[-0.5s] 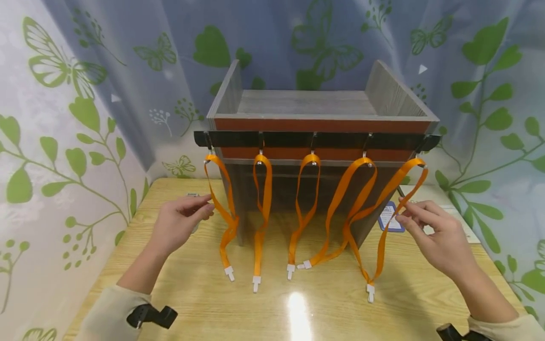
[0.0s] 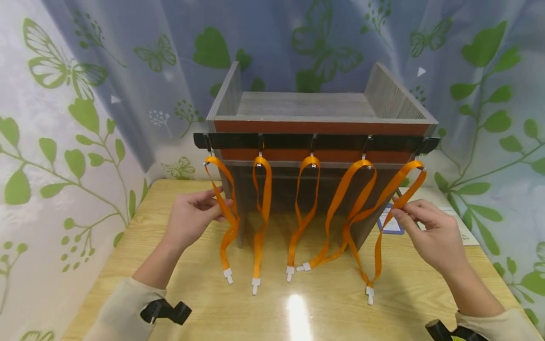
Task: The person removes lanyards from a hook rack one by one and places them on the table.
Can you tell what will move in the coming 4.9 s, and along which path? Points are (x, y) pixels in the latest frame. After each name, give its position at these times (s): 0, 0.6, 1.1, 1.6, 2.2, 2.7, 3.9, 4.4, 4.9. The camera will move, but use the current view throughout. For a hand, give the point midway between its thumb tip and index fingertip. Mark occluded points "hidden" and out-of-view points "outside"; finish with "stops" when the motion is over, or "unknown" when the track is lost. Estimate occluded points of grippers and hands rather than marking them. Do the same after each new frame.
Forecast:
orange lanyard with white clip: (383, 218) (380, 213) (375, 213) (373, 210) (382, 209) (412, 208) (431, 245) (413, 249) (394, 260)
right hand: (388, 214) (380, 209) (375, 202) (373, 202) (390, 199) (431, 180) (447, 216) (425, 227) (409, 237)

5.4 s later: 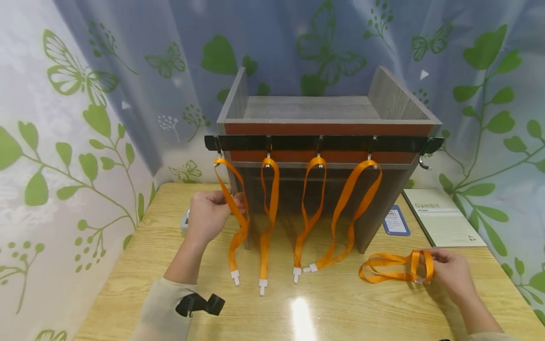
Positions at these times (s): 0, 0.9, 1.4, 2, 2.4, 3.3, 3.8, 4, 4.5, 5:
orange lanyard with white clip: (348, 213) (348, 213) (348, 213) (348, 213) (348, 213) (348, 213) (346, 211) (345, 210) (351, 201) (378, 189)
right hand: (409, 252) (414, 263) (417, 255) (407, 239) (397, 229) (365, 207) (338, 214) (336, 214) (348, 204) (378, 186)

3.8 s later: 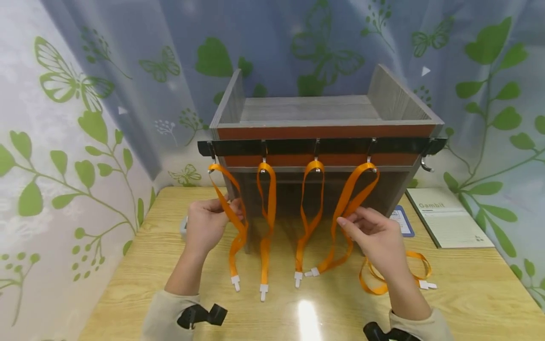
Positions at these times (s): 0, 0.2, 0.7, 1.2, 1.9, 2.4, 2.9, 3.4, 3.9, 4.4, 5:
orange lanyard with white clip: (347, 214) (346, 213) (351, 204) (378, 192) (392, 203) (387, 228) (379, 246) (373, 260) (365, 264) (360, 269) (355, 271)
right hand: (338, 217) (336, 218) (348, 208) (378, 190) (391, 204) (387, 226) (382, 241) (372, 253) (366, 264) (361, 270) (361, 271)

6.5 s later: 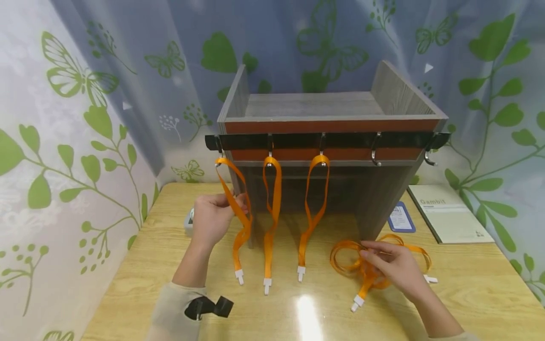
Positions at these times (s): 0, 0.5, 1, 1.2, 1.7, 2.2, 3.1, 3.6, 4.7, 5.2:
orange lanyard with white clip: (313, 214) (313, 214) (313, 214) (313, 214) (312, 213) (309, 210) (327, 208) (334, 239) (323, 259) (318, 268)
right hand: (356, 245) (342, 230) (328, 219) (322, 217) (310, 212) (304, 213) (325, 191) (332, 216) (327, 244) (324, 252)

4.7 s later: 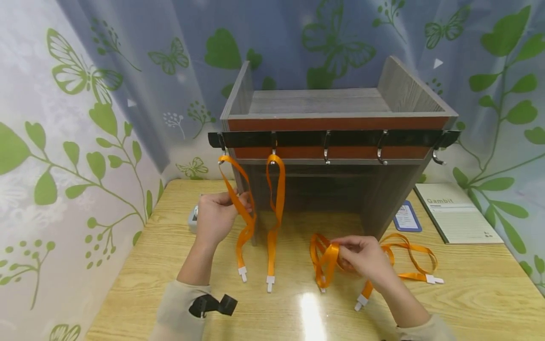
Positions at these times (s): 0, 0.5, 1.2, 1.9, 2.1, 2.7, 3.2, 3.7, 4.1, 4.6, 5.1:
orange lanyard with white clip: (326, 259) (321, 267) (319, 270) (318, 278) stops
right hand: (331, 243) (328, 250) (326, 258) (327, 257) (327, 257) (324, 243) (328, 230) (345, 222) (367, 219) (384, 215) (388, 212)

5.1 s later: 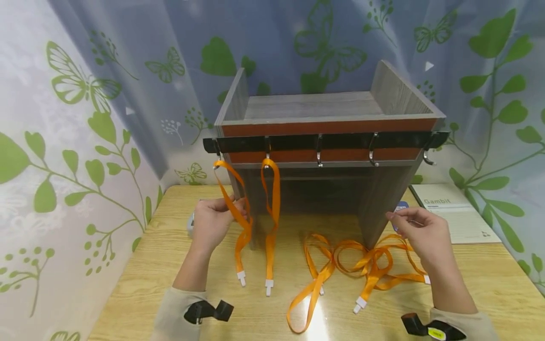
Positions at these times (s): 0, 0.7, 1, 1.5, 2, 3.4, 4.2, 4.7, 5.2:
orange lanyard with white clip: (272, 221) (272, 221) (272, 221) (272, 221) (272, 218) (263, 232) (270, 240) (284, 256) (285, 254)
left hand: (246, 202) (229, 209) (240, 206) (265, 201) (277, 211) (263, 193) (273, 215) (285, 233) (281, 236)

